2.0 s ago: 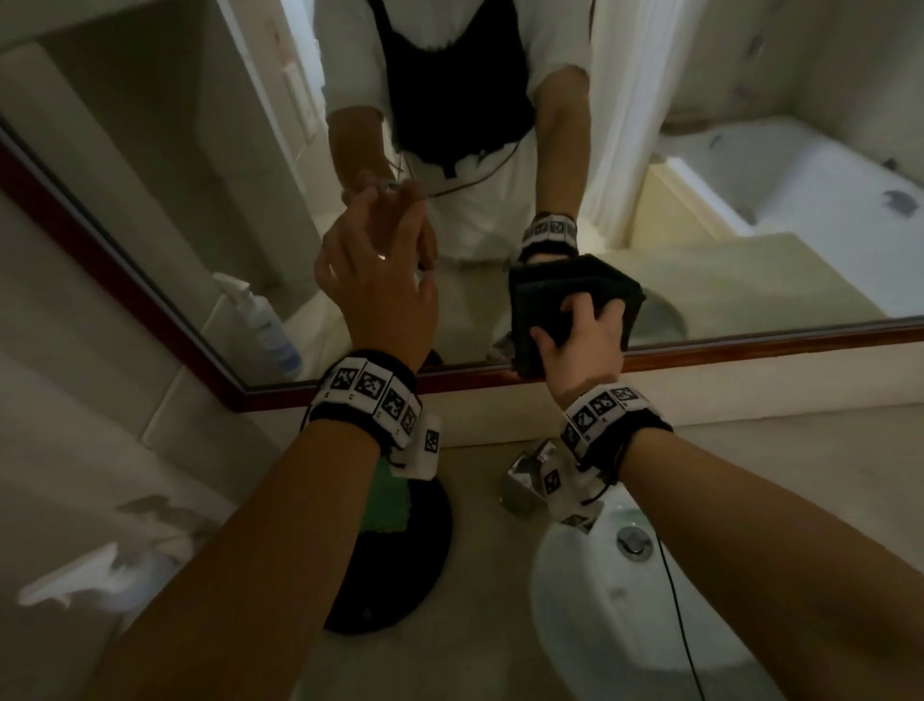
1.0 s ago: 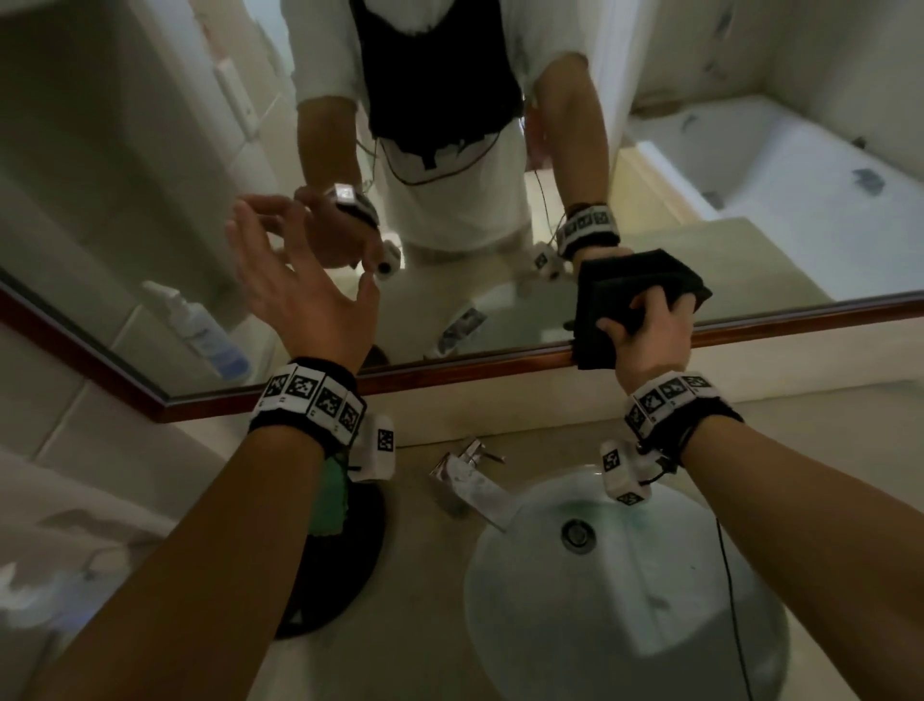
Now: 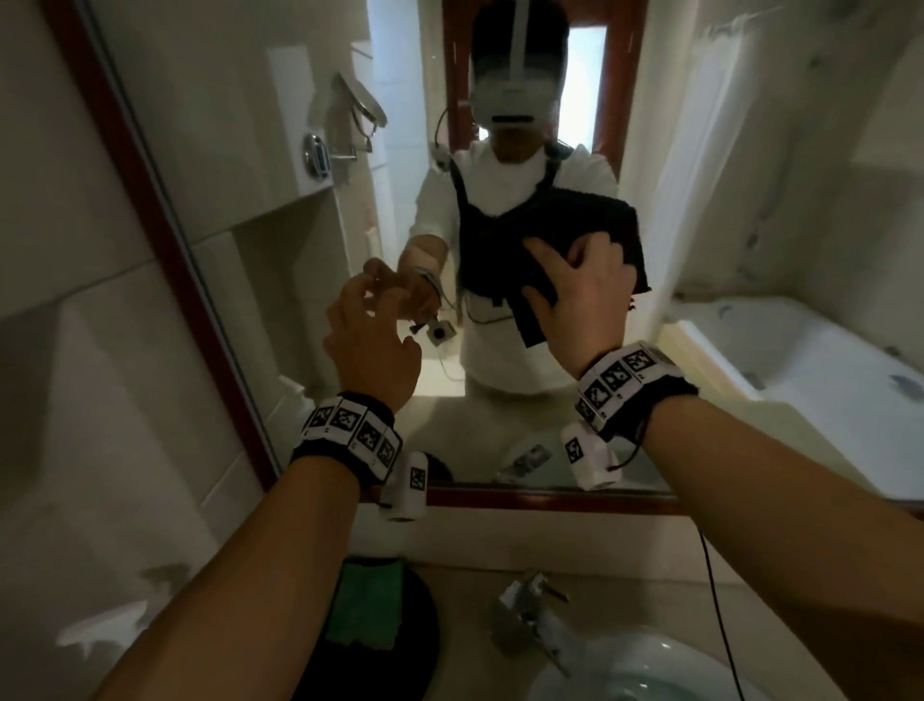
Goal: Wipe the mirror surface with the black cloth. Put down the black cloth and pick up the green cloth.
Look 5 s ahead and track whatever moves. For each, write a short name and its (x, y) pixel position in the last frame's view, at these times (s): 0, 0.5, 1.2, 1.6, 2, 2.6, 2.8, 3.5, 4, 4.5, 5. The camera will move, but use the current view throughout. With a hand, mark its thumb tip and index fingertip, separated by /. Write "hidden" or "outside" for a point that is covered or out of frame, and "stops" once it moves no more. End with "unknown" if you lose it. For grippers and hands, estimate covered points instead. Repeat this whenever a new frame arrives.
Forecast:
black cloth: (566, 257) (433, 217) (473, 244) (483, 336) (464, 379) (422, 544) (402, 588) (331, 651) outside outside outside
left hand: (406, 345)/(403, 300) (364, 339)/(363, 276) (368, 340)/(362, 276) (394, 358)/(387, 308) (456, 398)/(447, 373) (400, 497)/(428, 490) (372, 551)/(401, 534) (299, 619)/(305, 613) outside outside (328, 634)/(332, 624)
right hand: (530, 286)/(534, 241) (436, 250)/(423, 183) (452, 277)/(446, 243) (486, 339)/(479, 322) (478, 366)/(475, 348) (451, 492)/(443, 458) (438, 553)/(429, 488) (358, 601)/(361, 583) (361, 694)/(361, 670) outside (386, 630)/(391, 603)

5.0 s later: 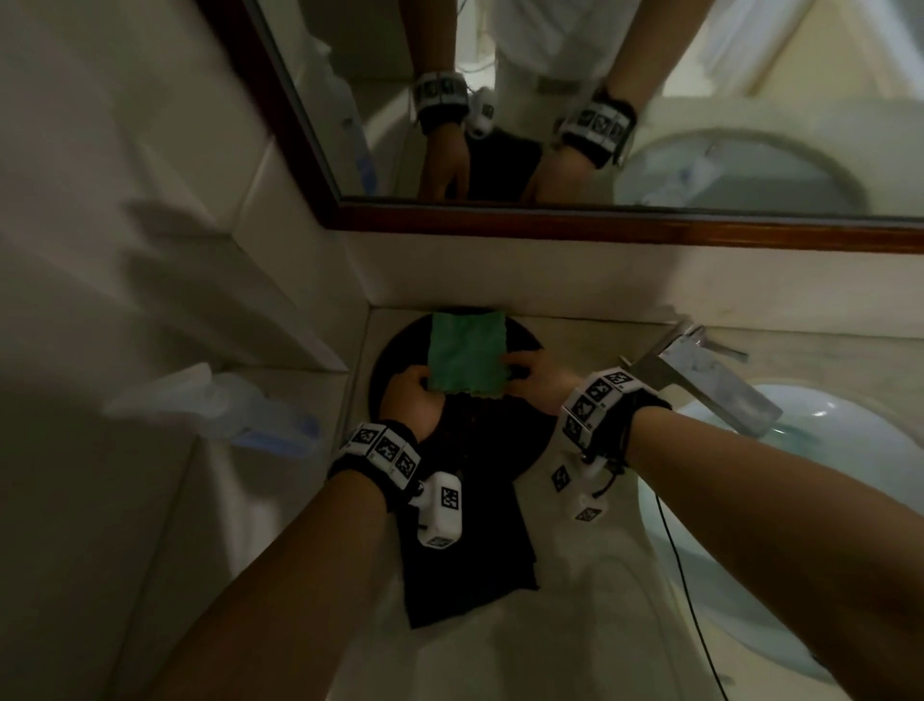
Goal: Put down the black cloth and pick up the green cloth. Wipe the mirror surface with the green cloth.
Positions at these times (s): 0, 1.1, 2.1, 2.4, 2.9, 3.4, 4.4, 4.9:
green cloth: (468, 353) (474, 351) outside outside outside outside hidden hidden
left hand: (437, 388)/(436, 377) (455, 360)/(454, 350) outside outside unknown
right hand: (505, 386)/(503, 358) (532, 392)/(526, 365) outside outside unknown

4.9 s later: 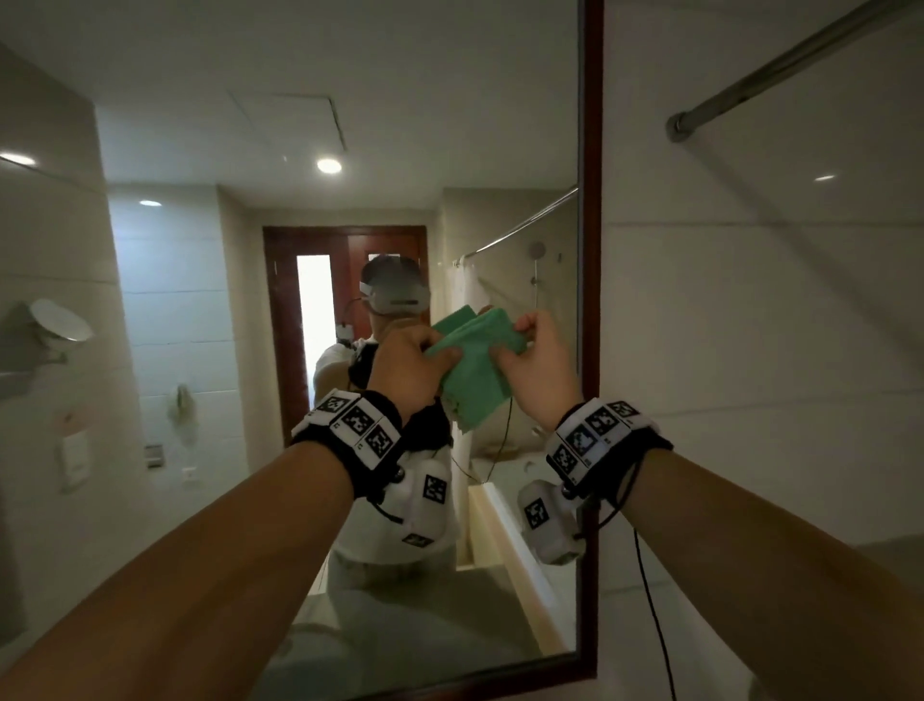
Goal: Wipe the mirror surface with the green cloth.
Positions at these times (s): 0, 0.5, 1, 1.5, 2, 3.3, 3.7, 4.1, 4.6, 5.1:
green cloth: (476, 366) (531, 332) (542, 320) (514, 307) (331, 306) (490, 285) (294, 280) (255, 364) (271, 274) (303, 343)
left hand: (456, 346)/(452, 354) (449, 334)/(451, 319) (369, 327)/(360, 297) (303, 347)/(286, 297) (268, 351)/(256, 290) (220, 351)/(199, 290) (189, 346)/(178, 283) (167, 338)/(173, 286) (162, 345)/(174, 300) (229, 364)/(209, 291)
right hand: (499, 345)/(513, 331) (547, 306)/(550, 300) (534, 329)/(549, 302) (486, 320)/(504, 280) (301, 338)/(304, 286) (457, 295)/(482, 255) (266, 320)/(261, 268) (247, 404)/(224, 367) (243, 313)/(236, 262) (286, 380)/(280, 330)

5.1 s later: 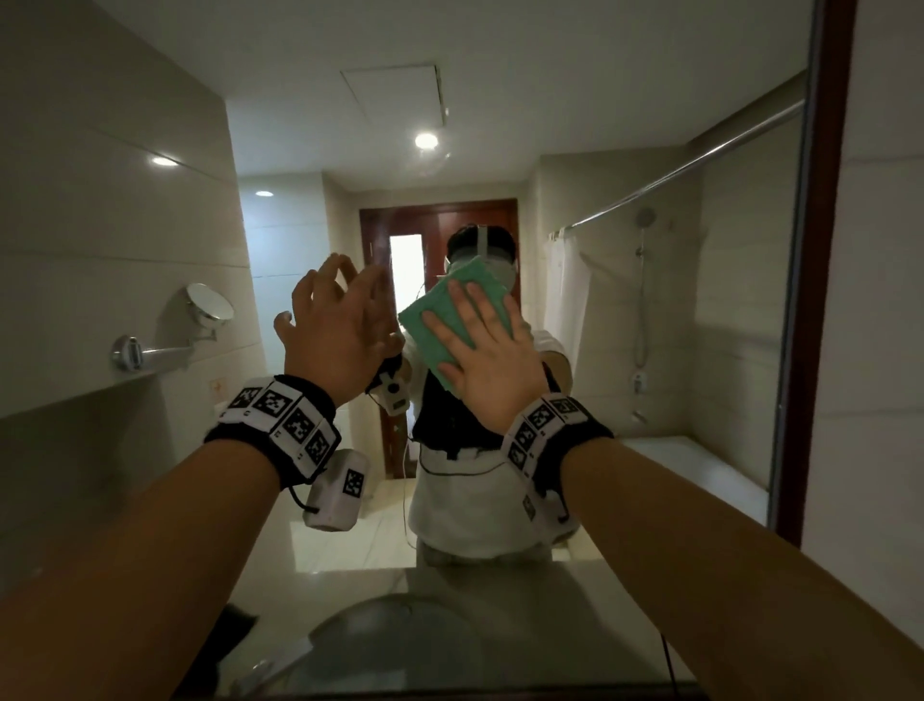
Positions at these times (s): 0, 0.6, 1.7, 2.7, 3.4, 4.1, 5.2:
green cloth: (459, 321) (740, 324) (466, 347) (658, 326) (545, 279) (743, 373) (431, 418)
left hand: (390, 343)/(371, 266) (443, 352)/(434, 290) (418, 337)/(411, 285) (424, 347)/(420, 296) (428, 348)/(409, 286) (439, 369)/(426, 312) (364, 419)/(364, 362)
right hand: (442, 360)/(436, 307) (696, 339)/(726, 290) (430, 386)/(432, 334) (616, 341)/(642, 293) (518, 314)/(525, 259) (705, 387)/(734, 346) (406, 454)/(406, 408)

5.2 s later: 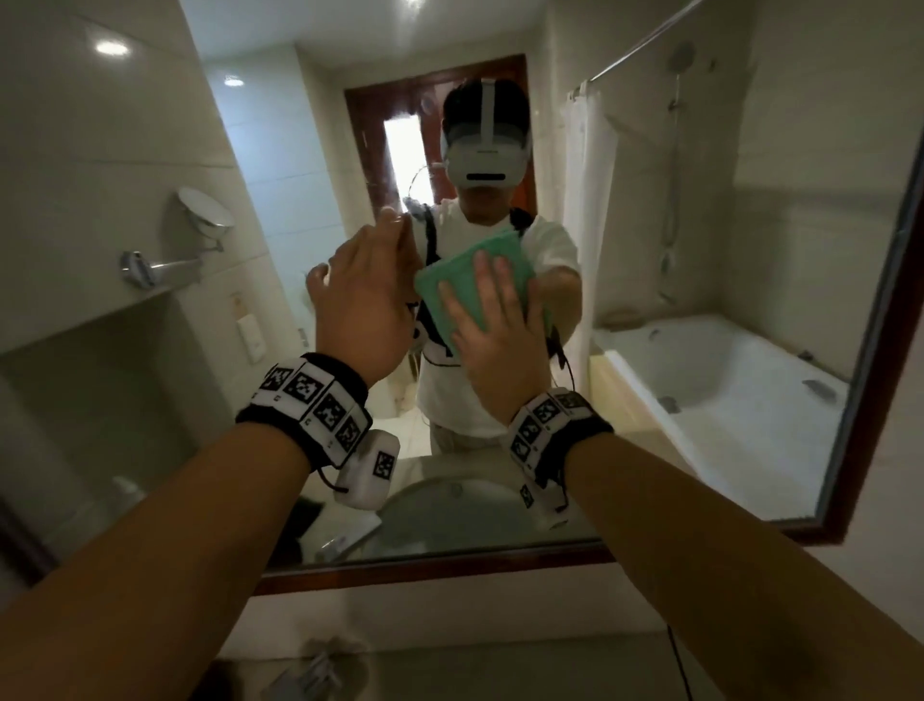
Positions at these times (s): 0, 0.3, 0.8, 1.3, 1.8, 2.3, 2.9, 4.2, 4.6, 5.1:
green cloth: (479, 289) (435, 301) (642, 285) (477, 310) (473, 362) (618, 356) (815, 343) (603, 342) (811, 323) (656, 290)
left hand: (409, 292)/(399, 226) (391, 288)/(385, 214) (398, 318)/(402, 239) (392, 370)/(402, 308) (398, 389)/(402, 313) (461, 392)/(442, 327) (495, 383)/(443, 333) (464, 381)/(431, 326) (485, 372)/(429, 330) (457, 384)/(435, 328)
right hand: (455, 331)/(451, 280) (395, 350)/(391, 315) (604, 308)/(630, 256) (452, 337)/(458, 298) (453, 387)/(454, 344) (599, 369)/(600, 335) (793, 348)/(809, 318) (585, 354)/(585, 320) (800, 322)/(813, 288) (634, 291)/(643, 258)

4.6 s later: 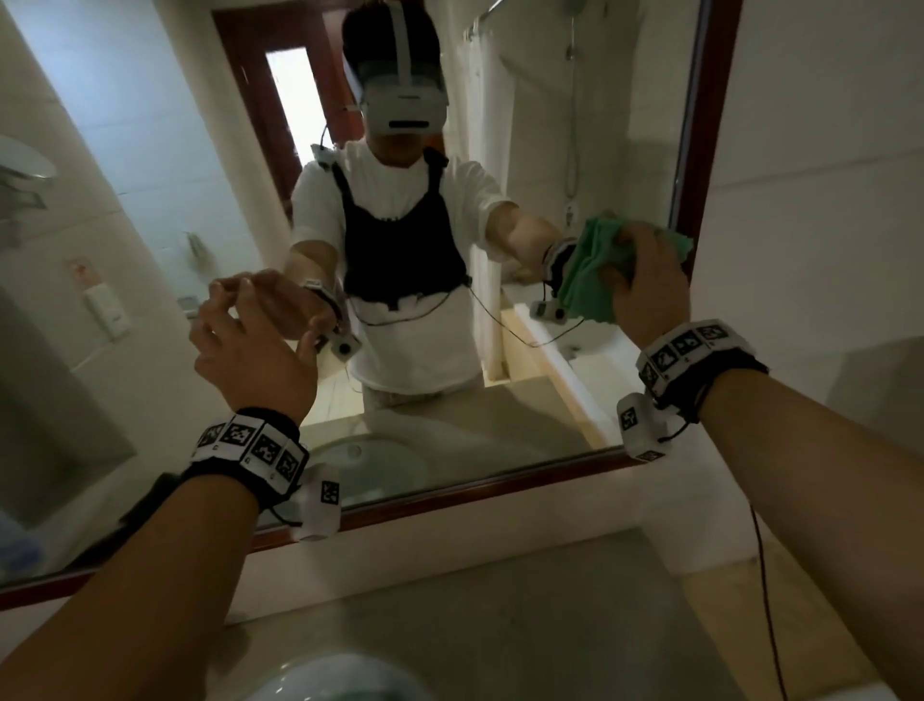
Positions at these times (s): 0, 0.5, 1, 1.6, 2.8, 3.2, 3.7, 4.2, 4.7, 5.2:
green cloth: (616, 269) (470, 241) (335, 349) (393, 374) (606, 367) (489, 389) (368, 411) (447, 380) (329, 402) (379, 451)
left hand: (313, 333)/(240, 291) (282, 348)/(246, 288) (258, 400)/(246, 330) (274, 424)/(252, 355) (329, 433)/(287, 370) (315, 435)/(287, 371) (289, 446)/(280, 385) (297, 449)/(285, 382) (283, 452)/(263, 382) (308, 486)/(291, 423)
right hand: (607, 268)/(619, 236) (448, 242)/(458, 208) (316, 366)/(311, 323) (373, 390)/(377, 361) (593, 373)/(604, 349) (471, 406)/(474, 379) (370, 431)/(352, 399) (433, 394)/(435, 362) (330, 428)/(307, 391) (381, 470)/(364, 443)

